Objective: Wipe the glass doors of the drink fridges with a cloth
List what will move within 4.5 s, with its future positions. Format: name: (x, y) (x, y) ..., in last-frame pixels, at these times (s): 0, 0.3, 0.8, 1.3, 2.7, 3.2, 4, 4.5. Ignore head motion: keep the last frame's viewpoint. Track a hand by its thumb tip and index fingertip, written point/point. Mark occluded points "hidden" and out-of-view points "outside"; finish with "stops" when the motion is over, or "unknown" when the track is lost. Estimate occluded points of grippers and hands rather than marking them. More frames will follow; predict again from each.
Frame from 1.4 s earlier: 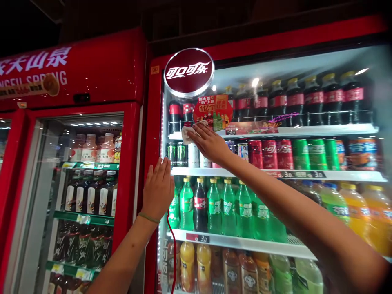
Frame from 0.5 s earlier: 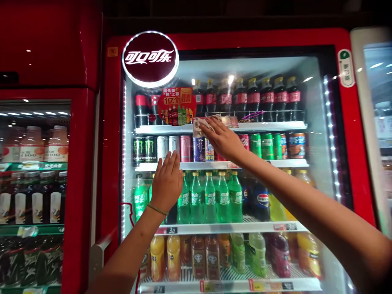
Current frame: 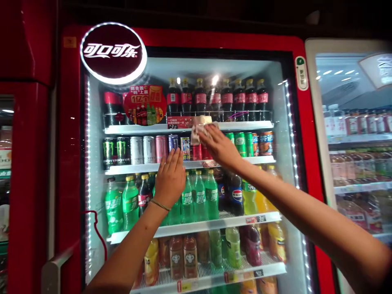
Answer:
small white cloth: (200, 129) (212, 134) (239, 124) (269, 121) (293, 220) (286, 192) (269, 216) (259, 225)
left hand: (183, 167)/(184, 150) (198, 164)/(200, 147) (223, 164)/(224, 147) (242, 168)/(245, 150) (264, 222)/(267, 204) (263, 223)/(267, 206) (211, 213)/(212, 197) (212, 214)/(213, 198)
right hand: (207, 149)/(198, 135) (220, 149)/(211, 136) (244, 141)/(237, 128) (273, 136)/(269, 122) (287, 229)/(294, 215) (281, 205)/(283, 191) (265, 225)/(267, 210) (256, 230)/(258, 215)

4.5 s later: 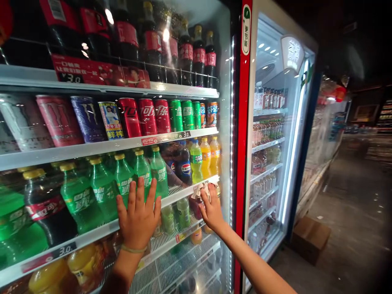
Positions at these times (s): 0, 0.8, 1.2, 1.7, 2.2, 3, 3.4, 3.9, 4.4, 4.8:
small white cloth: (203, 192) (195, 141) (192, 197) (184, 198) (179, 178) (159, 187) (152, 214) (131, 199) (116, 181) (88, 163)
left hand: (158, 197)/(156, 181) (159, 196)/(155, 180) (159, 196)/(156, 181) (159, 197)/(156, 181) (157, 197)/(155, 181) (97, 202)/(82, 184) (39, 224)/(4, 206) outside outside outside
right hand: (201, 196)/(202, 184) (193, 158)/(193, 142) (189, 203)/(189, 191) (183, 204)/(181, 191) (177, 194)/(173, 180) (159, 201)/(152, 189) (153, 220)/(144, 210) (133, 214)/(122, 201) (115, 205)/(101, 190) (93, 186)/(72, 164)

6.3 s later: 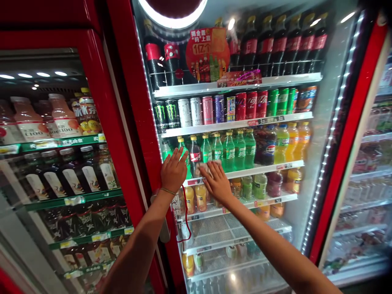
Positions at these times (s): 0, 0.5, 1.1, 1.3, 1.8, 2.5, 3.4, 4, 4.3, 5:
small white cloth: (206, 168) (197, 180) (183, 181) (173, 136) (167, 144) (163, 146) (285, 127) (336, 128) (305, 134) (188, 155)
left hand: (184, 163)/(188, 151) (166, 162)/(167, 149) (158, 165)/(159, 150) (155, 165)/(157, 151) (153, 165)/(154, 151) (154, 166)/(154, 152) (261, 157)/(268, 144) (287, 158)/(293, 145) (258, 158)/(262, 145) (166, 172)/(163, 156)
right hand: (204, 179)/(200, 167) (197, 188)/(193, 178) (183, 188)/(176, 177) (176, 153)/(169, 139) (171, 159)/(162, 147) (168, 158)/(160, 145) (284, 138)/(284, 125) (329, 139)/(333, 125) (293, 145)/(305, 131) (187, 170)/(185, 156)

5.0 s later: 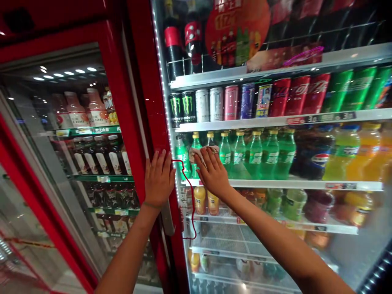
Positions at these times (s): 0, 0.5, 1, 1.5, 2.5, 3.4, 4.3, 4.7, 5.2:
small white cloth: (200, 154) (180, 161) (258, 159) (386, 165) (292, 171) (186, 181) (349, 186) outside (356, 180)
left hand: (174, 169)/(171, 152) (171, 171)/(169, 154) (245, 172)/(254, 154) (335, 180)/(355, 160) (253, 186)/(258, 169) (177, 190)/(174, 173) (323, 195)/(343, 176) (363, 203)/(385, 183) (301, 196)/(308, 177)
right hand: (197, 169)/(195, 155) (184, 175)/(177, 162) (258, 173)/(252, 160) (373, 178)/(377, 161) (281, 187)/(292, 173) (190, 193)/(181, 183) (345, 198)/(340, 184) outside (333, 192)/(357, 178)

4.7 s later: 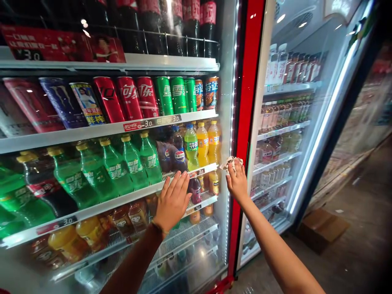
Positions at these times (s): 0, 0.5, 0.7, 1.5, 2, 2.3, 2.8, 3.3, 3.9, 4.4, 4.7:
small white cloth: (232, 164) (189, 171) (153, 183) outside (43, 210) (136, 177) (217, 156) (213, 148) (49, 195) outside outside
left hand: (188, 192)/(190, 175) (145, 205)/(142, 187) (111, 219)/(105, 199) outside outside (102, 214)/(88, 196) (185, 189)/(183, 171) (167, 192)/(164, 175) (13, 240)/outside outside outside
right hand: (226, 174)/(228, 163) (183, 184)/(186, 171) (149, 199)/(144, 187) outside (52, 227)/(21, 219) (138, 191)/(126, 181) (214, 168)/(214, 156) (205, 162)/(209, 147) (57, 215)/(26, 202) outside outside

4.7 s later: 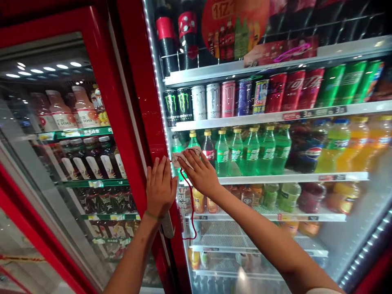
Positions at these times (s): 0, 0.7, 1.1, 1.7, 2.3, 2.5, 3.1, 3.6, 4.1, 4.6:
small white cloth: (182, 158) (322, 142) outside outside (272, 126) (200, 137) (177, 149) (180, 167) (183, 172) (194, 177)
left hand: (175, 176)/(169, 159) (295, 170)/(311, 149) (355, 168)/(383, 145) (333, 165)/(354, 142) (235, 165)/(237, 145) (185, 168)/(179, 149) (169, 171)/(163, 154) (168, 182)/(164, 167) (168, 183)/(164, 169) (173, 182)/(171, 168)
right hand: (186, 171)/(177, 158) (314, 158)/(321, 140) outside (389, 139)/outside (259, 147)/(276, 128) (198, 156)/(197, 138) (178, 169)/(167, 156) (184, 181)/(171, 172) (188, 182)/(175, 172) (200, 183)/(189, 175)

